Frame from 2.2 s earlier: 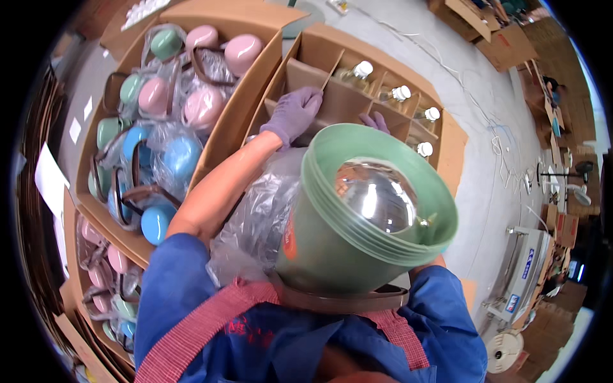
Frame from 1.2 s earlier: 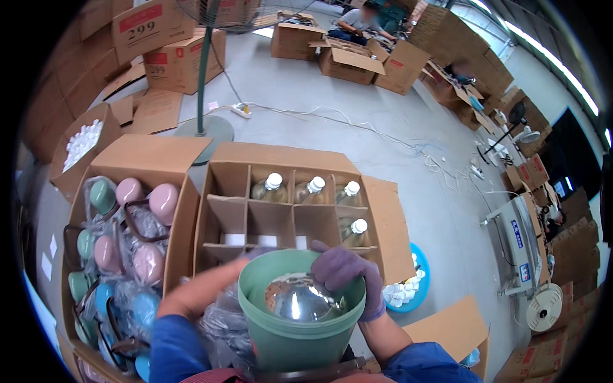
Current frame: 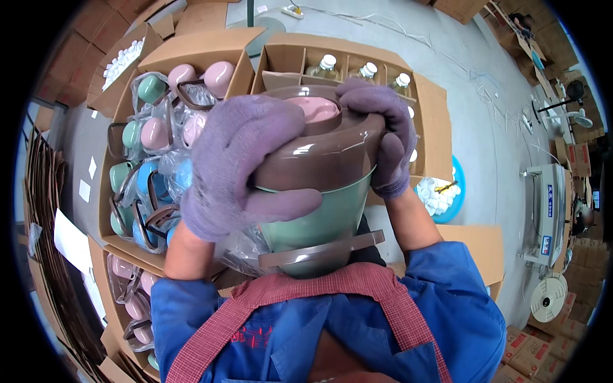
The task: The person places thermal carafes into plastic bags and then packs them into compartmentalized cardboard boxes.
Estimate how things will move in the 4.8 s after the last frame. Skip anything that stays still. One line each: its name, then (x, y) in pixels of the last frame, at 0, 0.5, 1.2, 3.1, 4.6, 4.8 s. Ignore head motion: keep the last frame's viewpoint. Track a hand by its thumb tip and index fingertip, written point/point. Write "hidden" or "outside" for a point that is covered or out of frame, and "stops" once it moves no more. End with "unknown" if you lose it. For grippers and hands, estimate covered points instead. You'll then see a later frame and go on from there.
green thermal carafe: (314, 215) (304, 202) (342, 275) (305, 215) stops
brown base cap with pink center: (316, 134) (268, 147) (362, 318) (257, 130) stops
clear plastic bag: (241, 249) (241, 249) (241, 249) (296, 43) (289, 30) (305, 97)
left hand: (303, 196)/(299, 118) (204, 100)/(233, 82) (425, 364)/(418, 350) (249, 13)/(253, 14) (161, 69)/(171, 70) (206, 152)/(220, 150)
right hand: (389, 141)/(356, 97) (423, 98)/(311, 85) (461, 285)/(453, 271) (352, 41)/(351, 20) (327, 15)/(315, 9) (334, 85)/(325, 68)

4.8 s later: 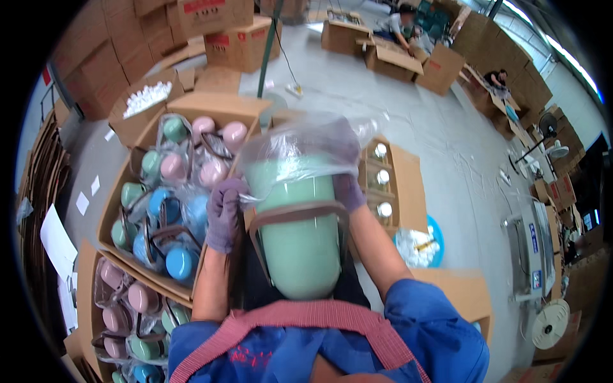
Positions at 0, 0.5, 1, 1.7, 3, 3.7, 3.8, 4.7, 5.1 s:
green thermal carafe: (299, 225) (293, 256) (243, 277) (177, 341) (174, 373) (174, 373) (174, 373) hidden hidden
clear plastic bag: (302, 153) (290, 207) (241, 285) (179, 344) (178, 382) hidden hidden hidden hidden
green thermal carafe: (175, 318) (175, 318) (175, 318) (175, 318) (175, 318) (85, 298) (79, 295) (297, 233) (295, 234)
brown base cap with pink center: hidden hidden hidden hidden hidden (174, 266) (174, 266) (299, 182) (298, 174)
clear plastic bag: hidden hidden (184, 351) (184, 351) (184, 351) (131, 280) (128, 275) (268, 143) (268, 143)
left hand: (229, 178)/(238, 181) (296, 298)/(286, 282) outside/(367, 364) (172, 381)/(170, 375) (152, 340)/(138, 330) unknown
right hand: (323, 148)/(317, 135) (337, 336)/(331, 327) (365, 249)/(360, 251) (238, 314)/(249, 307) (177, 347)/(178, 347) (196, 228)/(190, 213) (186, 223)/(178, 208) (317, 155)/(295, 169) (329, 146)/(310, 148)

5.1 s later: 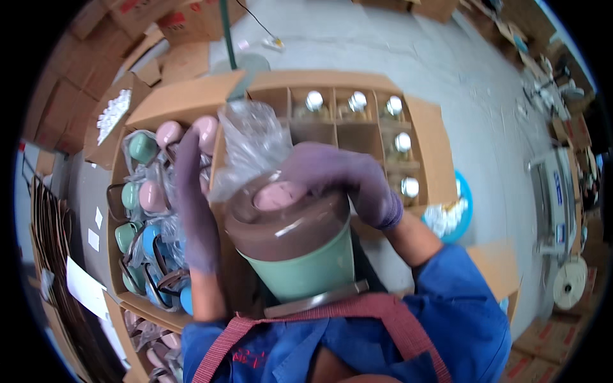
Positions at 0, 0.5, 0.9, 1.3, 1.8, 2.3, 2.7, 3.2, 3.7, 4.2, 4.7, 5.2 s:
green thermal carafe: (305, 263) (291, 245) (291, 245) (291, 245) (318, 256) (343, 244) (343, 244) (343, 244) (325, 293) (319, 257) (336, 272) (369, 283)
brown base cap with pink center: (285, 213) (242, 148) (306, 175) (304, 174) (301, 173) (298, 172) (303, 161) (300, 194) (308, 224) (292, 215) (342, 275) (421, 283)
silver glass liner: (407, 189) (407, 189) (397, 188) (521, 88) (294, 256) (307, 225) (307, 225) (307, 225) hidden hidden hidden hidden
clear plastic bag: (251, 144) (251, 144) (251, 144) (253, 146) (255, 150) (257, 152) (258, 158) (273, 127) stops
left hand: (266, 221)/(287, 191) (209, 116)/(224, 104) (259, 129)/(254, 120) (280, 129)/(279, 96) (313, 236)/(337, 178) (232, 141)/(244, 131) (269, 204)/(262, 192) (235, 177)/(241, 145) (301, 291)/(276, 222) (234, 177)/(267, 156) (335, 278)/(330, 256) (460, 357)/(452, 352)
right hand: (323, 159)/(295, 157) (336, 148)/(332, 144) (391, 184)/(391, 168) (405, 162)/(417, 109) (370, 152)/(308, 158) (297, 144)/(306, 136) (314, 156)/(317, 137) (398, 104)/(353, 96) (383, 237)/(342, 181) (387, 195)/(327, 163) (372, 215)/(338, 202) (468, 297)/(472, 279)

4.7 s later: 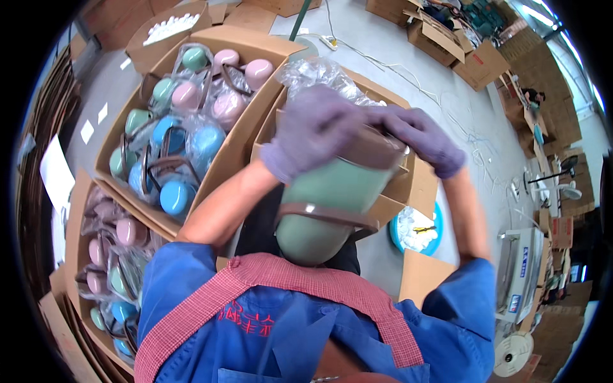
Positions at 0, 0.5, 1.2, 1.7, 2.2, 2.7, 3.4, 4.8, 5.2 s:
green thermal carafe: (330, 201) (355, 219) (335, 213) (328, 169) (283, 201) (180, 283) (145, 259) hidden hidden
brown base cap with pink center: (369, 144) (411, 186) (368, 167) (351, 100) hidden hidden hidden hidden hidden
clear plastic bag: (321, 79) (321, 79) (348, 84) (339, 129) (239, 165) (197, 284) (149, 272) hidden hidden
pink thermal carafe: (186, 97) (186, 97) (186, 97) (186, 97) (186, 97) (186, 97) (186, 97) (332, 179) (342, 196)
brown base cap with pink center: hidden hidden hidden hidden hidden hidden hidden (360, 97) (355, 150)
left hand: (370, 133)/(370, 123) (437, 269)/(433, 250) (369, 101)/(374, 101) (270, 219)/(275, 210) (283, 211)/(275, 207) (201, 298)/(155, 290) (124, 198)/(123, 192) (284, 294)/(300, 281) (366, 132)/(379, 123)
right hand: (394, 124)/(372, 118) (441, 228)/(445, 212) (427, 121)/(421, 118) (367, 200)/(362, 184) (338, 254)/(335, 245) (376, 353)/(370, 338) (166, 277)/(162, 272) (381, 97)/(362, 98) (408, 138)/(381, 129)

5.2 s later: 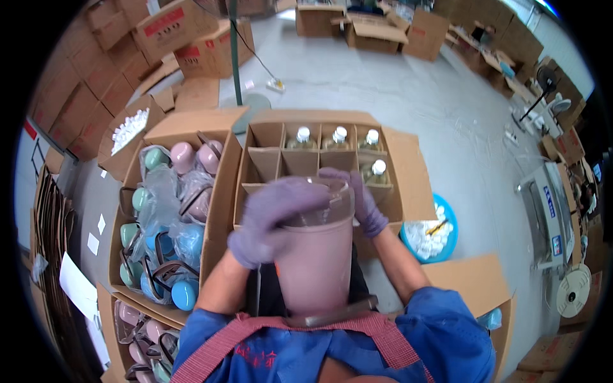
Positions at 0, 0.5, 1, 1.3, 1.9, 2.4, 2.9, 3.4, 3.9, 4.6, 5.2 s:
pink thermal carafe: (314, 259) (314, 231) (316, 215) (316, 215) (332, 270) (335, 256) (316, 252) (311, 246) (318, 238) (318, 281) (296, 337)
brown base cap with pink center: (316, 201) (321, 196) (274, 170) (286, 194) (286, 194) (294, 194) (321, 198) (315, 199) (318, 192) (372, 231) (361, 316)
silver glass liner: (375, 172) (375, 172) (369, 175) (375, 155) (349, 171) (339, 228) (339, 228) hidden hidden hidden hidden
left hand: (293, 205)/(308, 184) (294, 162)/(304, 154) (262, 131)/(273, 134) (307, 144)/(309, 150) (325, 164)/(340, 111) (275, 193)/(263, 183) (297, 196)/(305, 159) (277, 178)/(300, 156) (281, 171)/(302, 152) (338, 240)/(349, 215) (332, 325)/(324, 312)
right hand: (356, 173)/(327, 174) (348, 150)/(330, 147) (365, 171)/(371, 161) (375, 144)/(373, 127) (396, 143)/(348, 139) (341, 167)/(317, 170) (377, 145)/(326, 156) (375, 164)/(337, 159) (350, 141)/(320, 150) (376, 205)/(358, 191) (378, 271)/(347, 269)

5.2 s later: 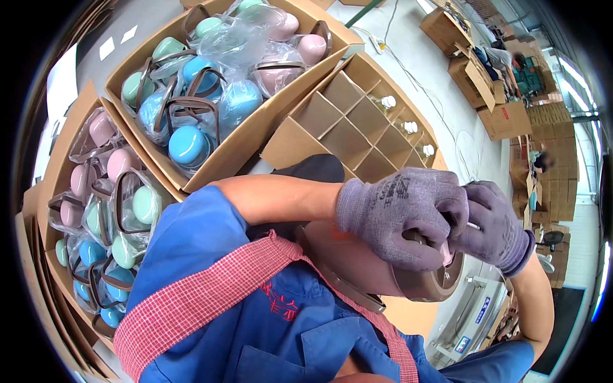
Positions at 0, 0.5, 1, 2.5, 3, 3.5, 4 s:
pink thermal carafe: (359, 260) (385, 196) (376, 193) (393, 138) (286, 23) (232, 52) (232, 52)
brown base cap with pink center: (436, 268) (432, 182) (413, 190) (319, 42) (223, 29) hidden hidden
clear plastic bag: (235, 46) (240, 37) (393, 107) (394, 136) (268, 27) (242, 41) (242, 41)
pink thermal carafe: (284, 25) (284, 25) (284, 25) (284, 25) (284, 25) (284, 25) outside
left hand: (436, 261)/(428, 248) (252, 43)/(239, 38) (387, 123)/(390, 114) (244, 53)/(244, 51) (233, 13)/(234, 12) (289, 5)/outside outside
right hand: (450, 244)/(445, 227) (441, 164)/(445, 177) (441, 190)/(442, 184) (473, 234)/(482, 224) outside (277, 43)/(268, 45) (392, 155)/(395, 141)

